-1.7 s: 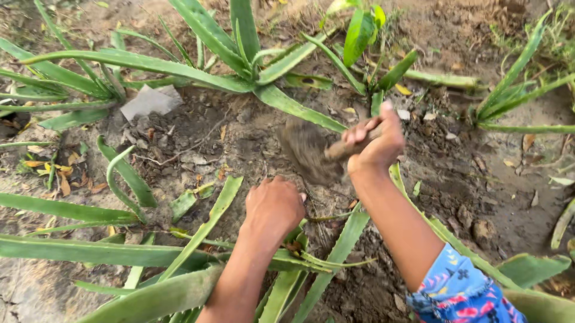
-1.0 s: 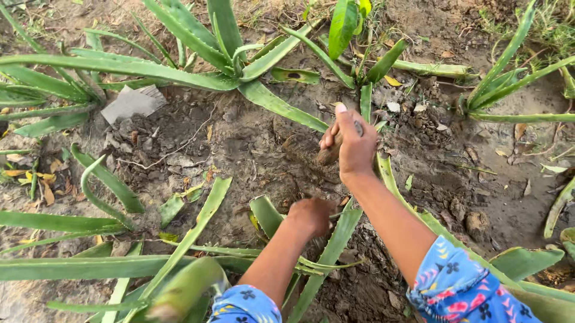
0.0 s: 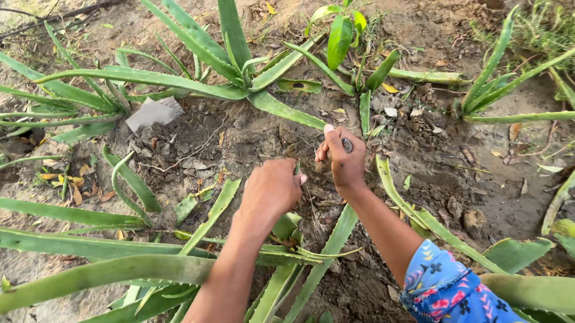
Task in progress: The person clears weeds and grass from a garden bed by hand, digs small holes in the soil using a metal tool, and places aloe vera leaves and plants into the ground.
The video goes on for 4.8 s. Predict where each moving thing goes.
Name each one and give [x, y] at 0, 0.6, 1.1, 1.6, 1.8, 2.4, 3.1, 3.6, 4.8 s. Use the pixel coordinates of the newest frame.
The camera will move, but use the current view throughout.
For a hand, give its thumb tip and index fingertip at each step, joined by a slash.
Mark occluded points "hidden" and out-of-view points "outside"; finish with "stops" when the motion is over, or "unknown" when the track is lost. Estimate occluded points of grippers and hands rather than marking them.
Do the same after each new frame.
metal digging tool with wooden handle: [334, 154] [337, 153] [336, 150] [333, 152] [336, 154] [317, 153] [191, 278] [210, 249] [347, 273]
small dried aloe shoot with long root: [304, 184] hidden hidden hidden hidden [284, 184] outside outside hidden
left hand: [299, 178]/[291, 177] [304, 198]/[313, 190] [294, 201]/[294, 196] [281, 185]/[286, 181] [291, 172]/[293, 171] [265, 176]/[269, 164] outside outside outside
right hand: [329, 130]/[328, 149] [333, 129]/[332, 149] [331, 127]/[330, 148] [329, 128]/[326, 149] [330, 131]/[328, 150] [303, 130]/[306, 155] [140, 261]/[181, 274] [161, 229]/[200, 244] [327, 214]/[325, 229]

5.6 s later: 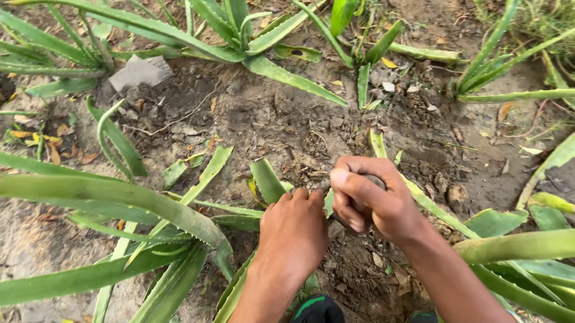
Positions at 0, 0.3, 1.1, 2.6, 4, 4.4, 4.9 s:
metal digging tool with wooden handle: [355, 202] [358, 202] [316, 162] [359, 82] [341, 104] stops
left hand: [317, 217]/[316, 206] [324, 220]/[318, 207] [322, 164]/[309, 155] [366, 102]/[372, 72] [336, 158]/[338, 147] [350, 194]/[334, 190] [340, 195]/[327, 193]
right hand: [339, 184]/[347, 206] [336, 188]/[346, 208] [387, 164]/[388, 153] [353, 221]/[353, 194] [348, 218]/[361, 188] [353, 229]/[355, 196] [370, 204]/[366, 190]

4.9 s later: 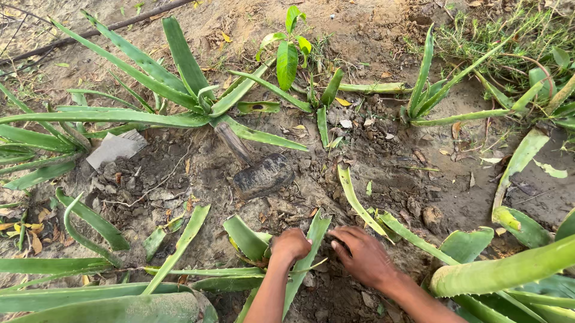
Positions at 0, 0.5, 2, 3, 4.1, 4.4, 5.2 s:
left hand: [312, 242]/[300, 243] [333, 209]/[331, 208] [483, 209]/[494, 190] [432, 290]/[415, 252] [386, 305]/[381, 297] [397, 278]/[400, 255] [426, 133]/[459, 110]
right hand: [335, 246]/[330, 233] [369, 220]/[361, 216] [373, 296]/[356, 274] [517, 238]/[414, 266] [485, 237]/[436, 214] [479, 259]/[431, 235] [495, 268]/[459, 229]

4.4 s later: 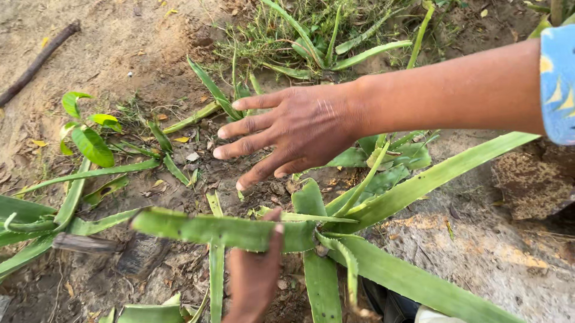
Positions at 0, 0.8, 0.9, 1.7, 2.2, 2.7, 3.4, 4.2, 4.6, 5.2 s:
left hand: [279, 231]/[277, 214] [128, 141]/[136, 115] [161, 147]/[174, 107] [335, 236]/[351, 222] [321, 139]/[322, 139] [350, 255]/[369, 209] [319, 256]/[320, 244] [362, 235]/[372, 233] [380, 214]/[402, 213] [350, 169]/[363, 164]
right hand: [282, 181]/[241, 190] [306, 177]/[281, 169] [332, 195]/[317, 167] [330, 185]/[346, 179] [366, 194]/[398, 164] [420, 248]/[423, 206] [399, 222]/[399, 192] [372, 151]/[343, 143] [371, 148]/[346, 138] [391, 132]/[375, 125]

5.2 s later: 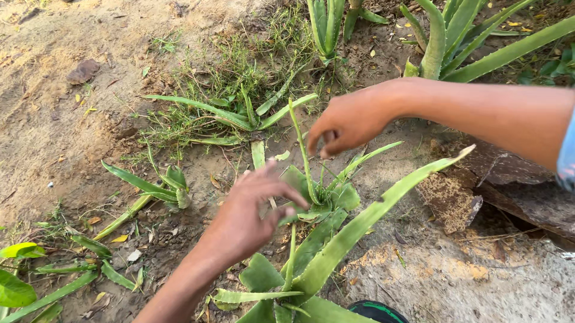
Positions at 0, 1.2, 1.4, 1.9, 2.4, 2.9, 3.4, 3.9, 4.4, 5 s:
thin grass weed stalk: hidden hidden hidden hidden hidden hidden hidden hidden [466, 225] [476, 202]
left hand: [303, 209]/[313, 200] [313, 229]/[318, 207] [312, 229]/[318, 209] [306, 229]/[314, 208] [308, 225]/[317, 210] [308, 227]/[311, 210] [304, 224]/[306, 208] [308, 215]/[317, 202] [304, 224]/[312, 208] [305, 222]/[310, 204]
right hand: [333, 159]/[319, 156] [331, 241]/[325, 238] [342, 245]/[337, 244] [384, 245]/[377, 245] [371, 218]/[367, 198] [359, 212]/[362, 195] [370, 207]/[369, 205] [436, 223]/[428, 207] [478, 197]/[455, 180] [479, 175]/[474, 168]

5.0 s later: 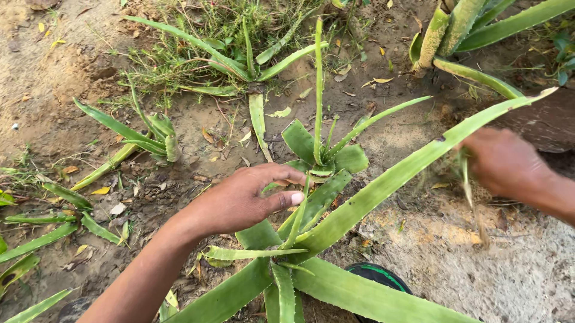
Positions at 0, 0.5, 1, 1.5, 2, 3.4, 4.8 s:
thin grass weed stalk: [468, 184] [537, 154] [526, 166] hidden hidden hidden hidden
rusty brown sheet with crusty end: [541, 130] [541, 130] [524, 150] [540, 150] [544, 166] hidden hidden
left hand: [299, 200]/[304, 182] [295, 203]/[302, 184] [299, 202]/[306, 185] [302, 194]/[310, 177] [303, 191]/[315, 174] [291, 197]/[301, 182] [275, 204]/[281, 196]
right hand: [473, 156]/[468, 150] [536, 164]/[554, 120] [514, 188]/[514, 130] [540, 161]/[539, 120] [505, 156]/[489, 118] [371, 169]/[354, 140] [308, 157]/[296, 144]

